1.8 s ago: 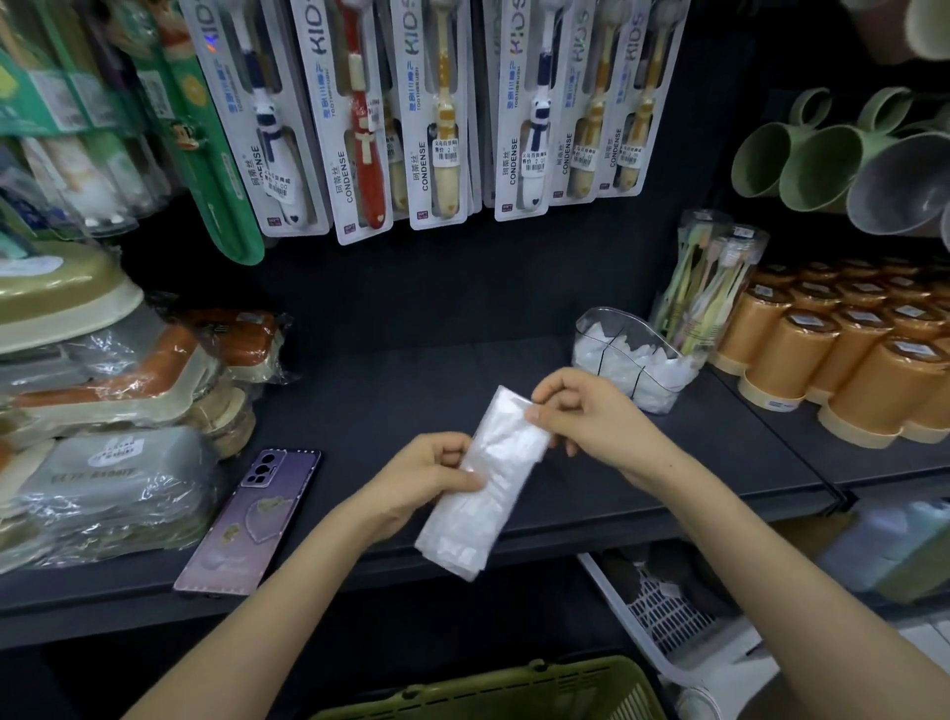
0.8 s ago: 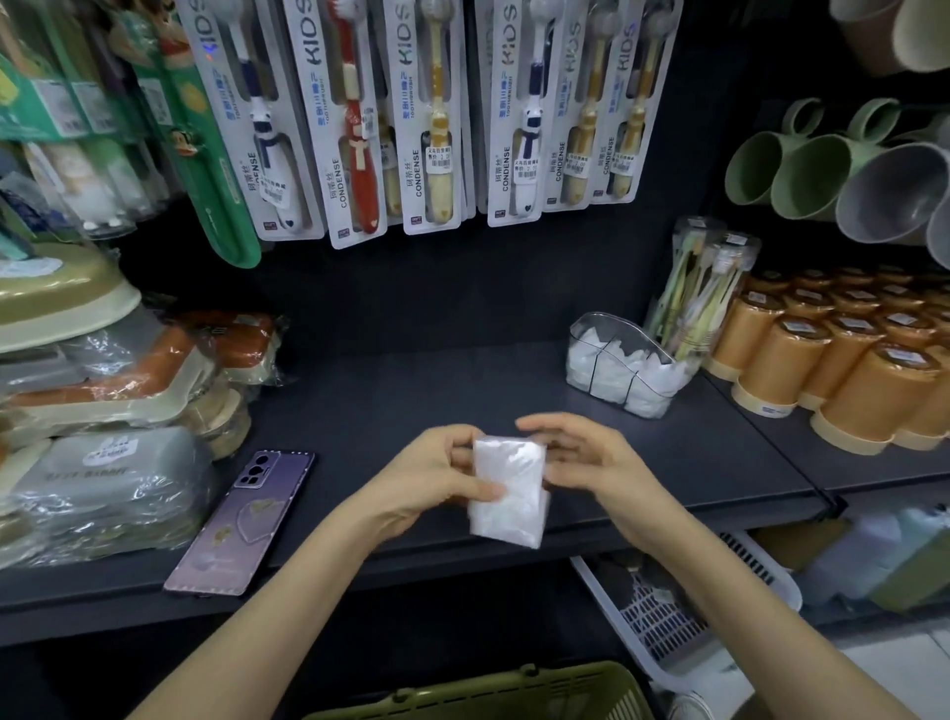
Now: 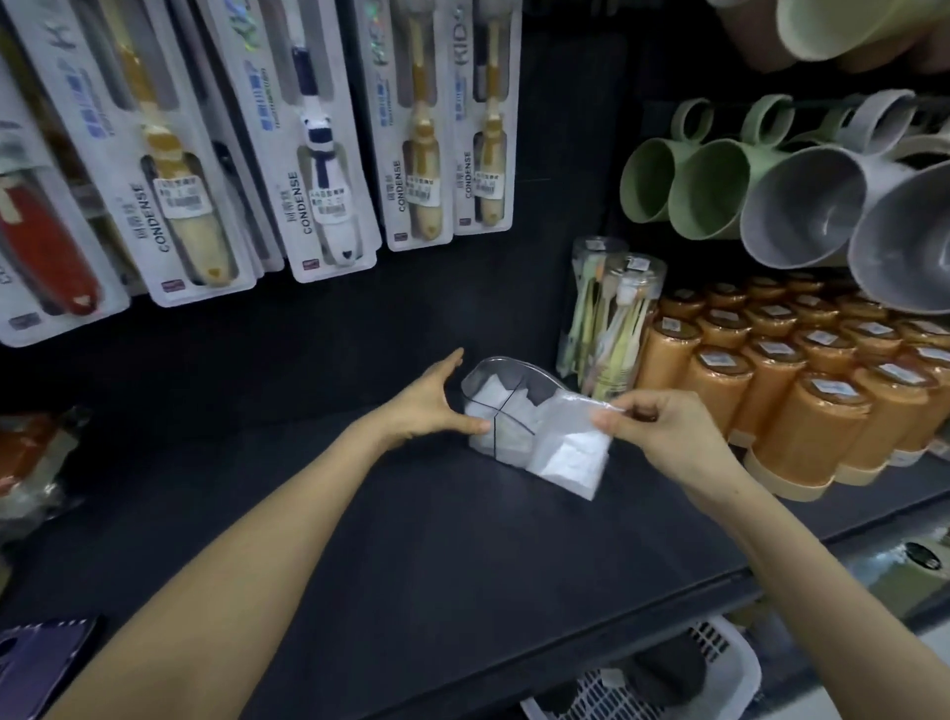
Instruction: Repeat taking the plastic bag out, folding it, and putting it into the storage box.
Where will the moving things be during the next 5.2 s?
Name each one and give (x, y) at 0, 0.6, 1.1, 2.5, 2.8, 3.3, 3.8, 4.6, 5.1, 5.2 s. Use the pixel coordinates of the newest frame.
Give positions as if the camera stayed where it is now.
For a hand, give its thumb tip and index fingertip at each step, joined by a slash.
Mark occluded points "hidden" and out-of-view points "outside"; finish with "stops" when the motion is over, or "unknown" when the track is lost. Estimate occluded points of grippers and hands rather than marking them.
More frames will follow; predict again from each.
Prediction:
translucent plastic bag: (573, 444) (521, 411) (477, 480) (466, 509) (463, 503) hidden hidden hidden hidden hidden
clear divided storage box: (517, 416) (548, 467) (526, 509) (514, 506) (512, 494) (520, 470) (538, 449) stops
left hand: (489, 432)/(460, 353) (512, 495)/(485, 394) (504, 554)/(450, 427) (501, 586)/(447, 466) (495, 579)/(440, 451) (491, 515)/(431, 417) outside outside outside outside
right hand: (589, 414)/(590, 418) (545, 392)/(545, 393) (489, 447)/(499, 446) (473, 558)/(503, 513) (457, 533)/(488, 495) (563, 682)/(576, 678) outside outside outside outside

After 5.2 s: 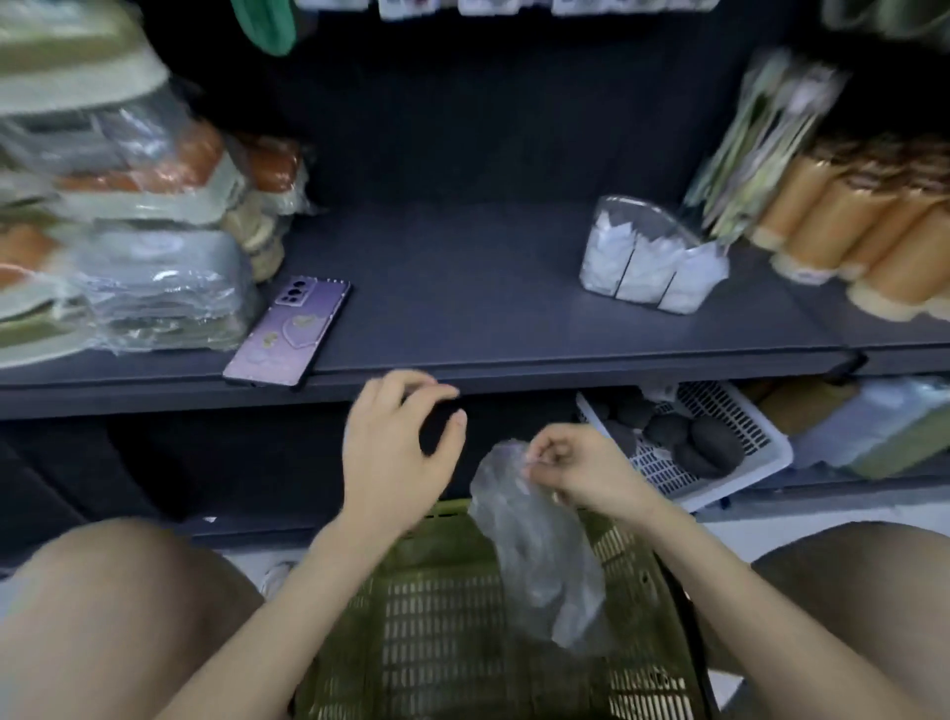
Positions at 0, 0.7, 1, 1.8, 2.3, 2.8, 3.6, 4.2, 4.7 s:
translucent plastic bag: (537, 542) (523, 346) (455, 291) (416, 268) (499, 286) (430, 297) (460, 317) (472, 324) (409, 292)
left hand: (461, 410)/(452, 391) (462, 292)/(485, 272) (416, 245)/(429, 217) (303, 201)/(302, 179) (492, 175)/(489, 196) (389, 167)/(404, 178) (323, 189)/(330, 195) (466, 174)/(479, 186) (309, 151)/(311, 143)
right hand: (518, 473)/(528, 471) (560, 213)/(567, 201) (492, 297)/(521, 217) (562, 200)/(602, 256) (564, 187)/(558, 181) (502, 281)/(506, 272) (577, 249)/(574, 236) (557, 190)/(560, 197) (562, 298)/(584, 308)

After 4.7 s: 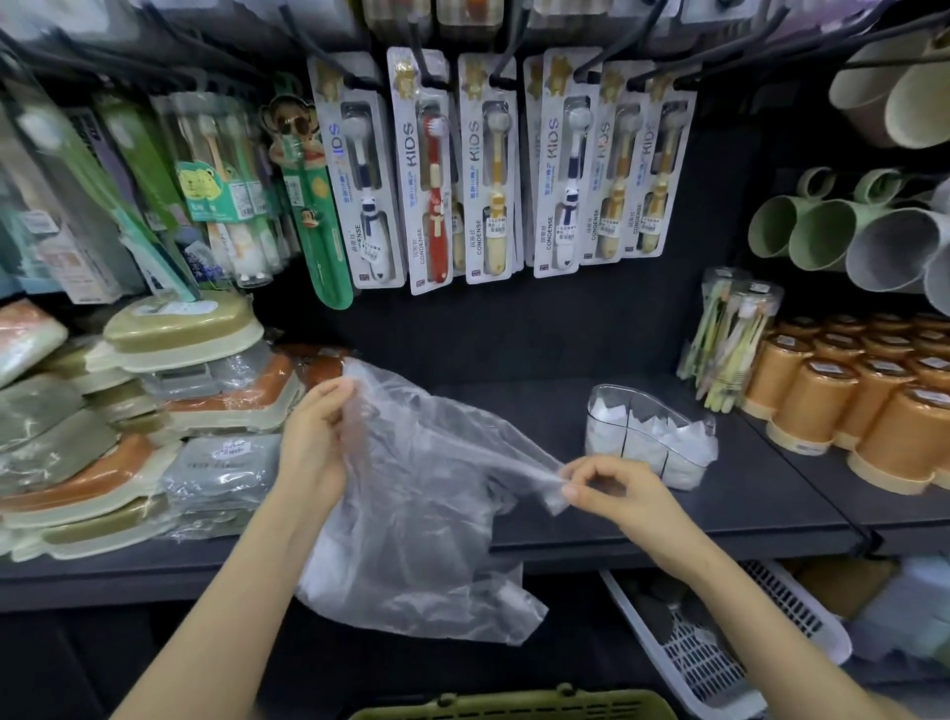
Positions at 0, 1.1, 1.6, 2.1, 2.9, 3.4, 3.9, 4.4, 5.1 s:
translucent plastic bag: (423, 505) (436, 499) (483, 490) (496, 465) (493, 453) (493, 458) (509, 456) (511, 468) (504, 485)
left hand: (355, 384)/(357, 382) (373, 385)/(377, 388) (404, 400)/(410, 408) (424, 397)/(428, 430) (407, 452)/(405, 465) (396, 469)/(402, 459) (402, 469)/(409, 462) (407, 489)/(411, 484) (410, 493)/(404, 489)
right hand: (556, 495)/(574, 506) (583, 464)/(593, 475) (607, 407)/(617, 400) (566, 473)/(571, 481) (557, 466)/(560, 487) (576, 535)/(584, 496) (622, 497)/(615, 485) (644, 492)/(634, 495) (638, 501)/(635, 485)

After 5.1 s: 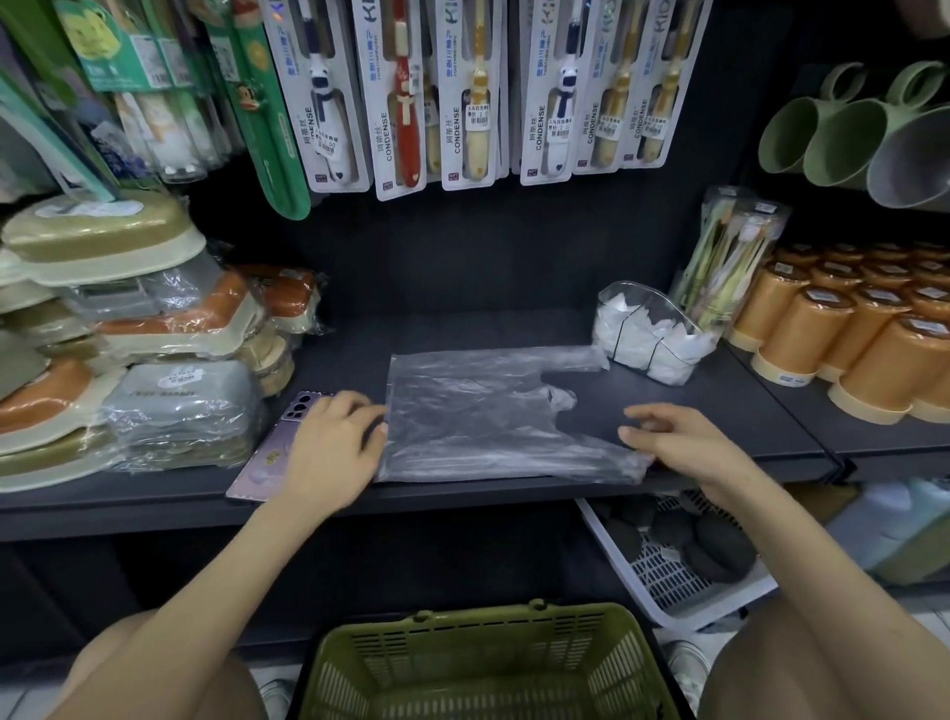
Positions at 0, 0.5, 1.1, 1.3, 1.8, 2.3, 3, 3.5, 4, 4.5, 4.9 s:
translucent plastic bag: (482, 416) (481, 413) (493, 419) (490, 418) (475, 409) (492, 414) (501, 419) (482, 415) (490, 410) (492, 426) (498, 430)
left hand: (382, 424)/(376, 420) (422, 457)/(416, 411) (397, 423)/(428, 456) (369, 398)/(403, 425) (381, 398)/(366, 387) (446, 414)/(432, 375) (460, 424)/(440, 378) (457, 424)/(438, 379) (456, 409)/(443, 377) (428, 402)/(413, 428) (409, 391)/(387, 382)
right hand: (620, 432)/(618, 416) (533, 483)/(547, 453) (539, 449)/(538, 463) (532, 395)/(526, 406) (505, 382)/(505, 398) (510, 374)/(502, 385) (557, 415)/(560, 407) (491, 416)/(491, 388) (521, 425)/(525, 438) (526, 403)/(528, 415) (535, 411)/(541, 425)

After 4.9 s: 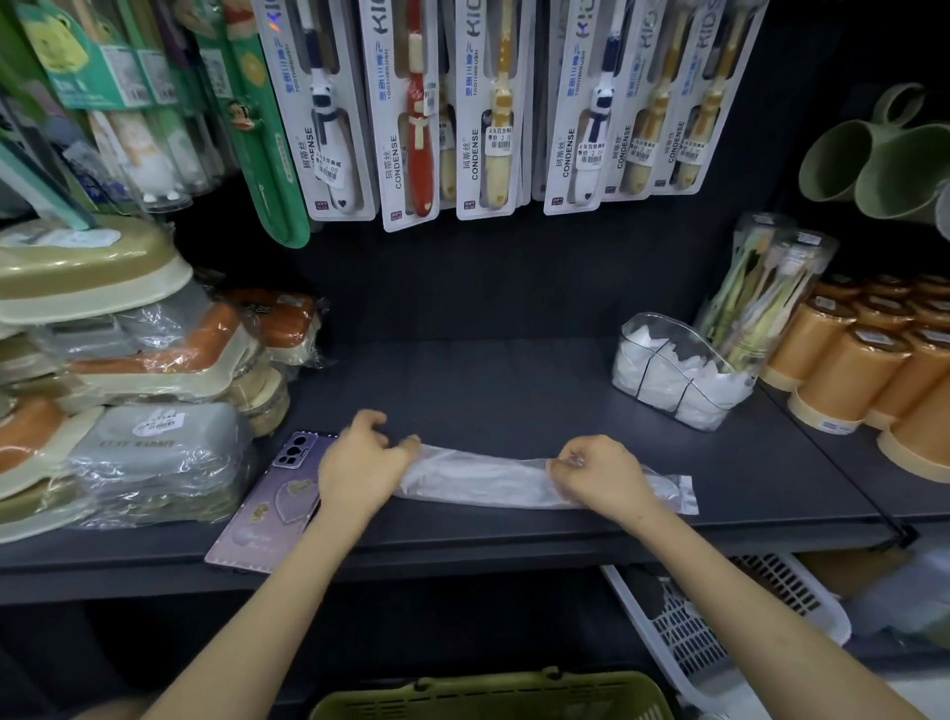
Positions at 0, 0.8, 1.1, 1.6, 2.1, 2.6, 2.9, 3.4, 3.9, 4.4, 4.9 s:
translucent plastic bag: (512, 481) (499, 484) (546, 491) (551, 503) (536, 501) (496, 444) (499, 444) (494, 482) (525, 497) (517, 484) (528, 486)
left hand: (414, 435)/(390, 422) (505, 488)/(482, 435) (509, 487)/(483, 434) (510, 498)/(494, 445) (568, 556)/(575, 510) (508, 453)/(502, 447) (500, 459)/(479, 419) (458, 427)/(433, 408) (519, 474)/(512, 439) (500, 465)/(496, 431) (480, 466)/(485, 429)
right hand: (554, 460)/(560, 476) (498, 493)/(494, 466) (634, 500)/(608, 452) (627, 519)/(632, 529) (621, 533)/(636, 534) (528, 464)/(532, 454) (517, 467)/(530, 480) (518, 505)/(531, 507) (545, 486)/(544, 487) (554, 495)/(539, 451) (579, 488)/(597, 517)

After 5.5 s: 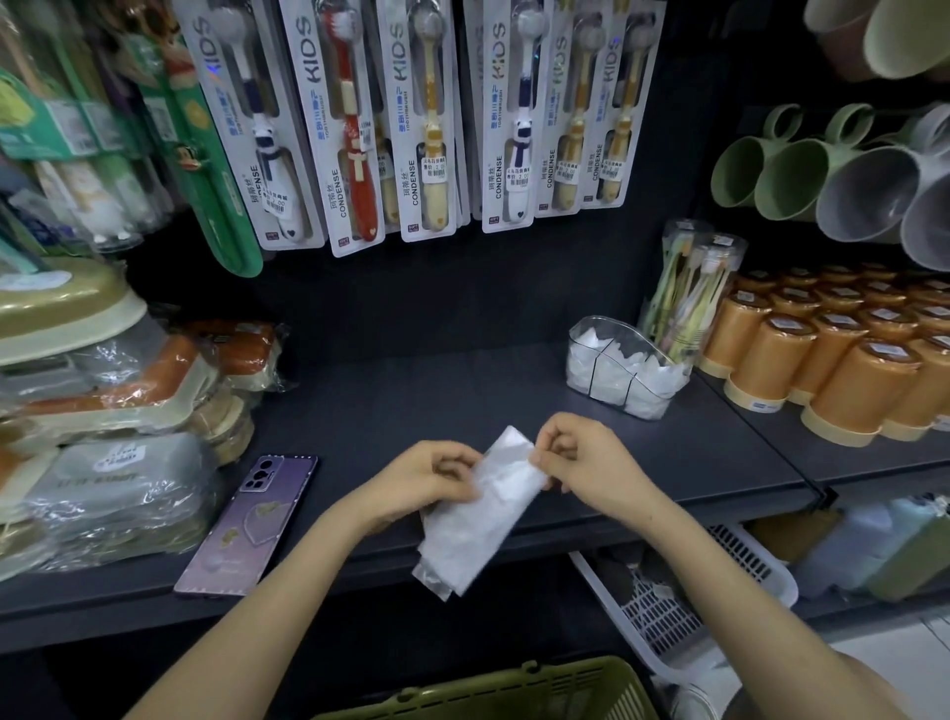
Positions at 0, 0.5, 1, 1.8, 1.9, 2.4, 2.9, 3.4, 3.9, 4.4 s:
translucent plastic bag: (479, 514) (499, 483) (501, 494) (635, 397) (649, 391) (664, 395) (628, 374) (539, 429) (521, 442) (522, 441)
clear divided storage box: (625, 368) (625, 368) (625, 368) (625, 368) (618, 355) (622, 374) (611, 419) (579, 438) (574, 438) (571, 439)
left hand: (479, 491)/(493, 471) (491, 477)/(487, 460) (503, 483)/(506, 465) (570, 373)/(549, 329) (585, 370)/(560, 319) (596, 392)/(590, 340) (582, 454)/(557, 371) (559, 480)/(529, 398) (564, 481)/(525, 404) (561, 489)/(524, 404)
right hand: (534, 456)/(541, 459) (506, 483)/(499, 471) (522, 461)/(502, 454) (653, 385)/(653, 386) (668, 375)/(666, 375) (682, 383)/(682, 384) (650, 372)/(650, 373) (564, 403)/(555, 401) (537, 442)/(540, 433) (544, 418)/(546, 434)

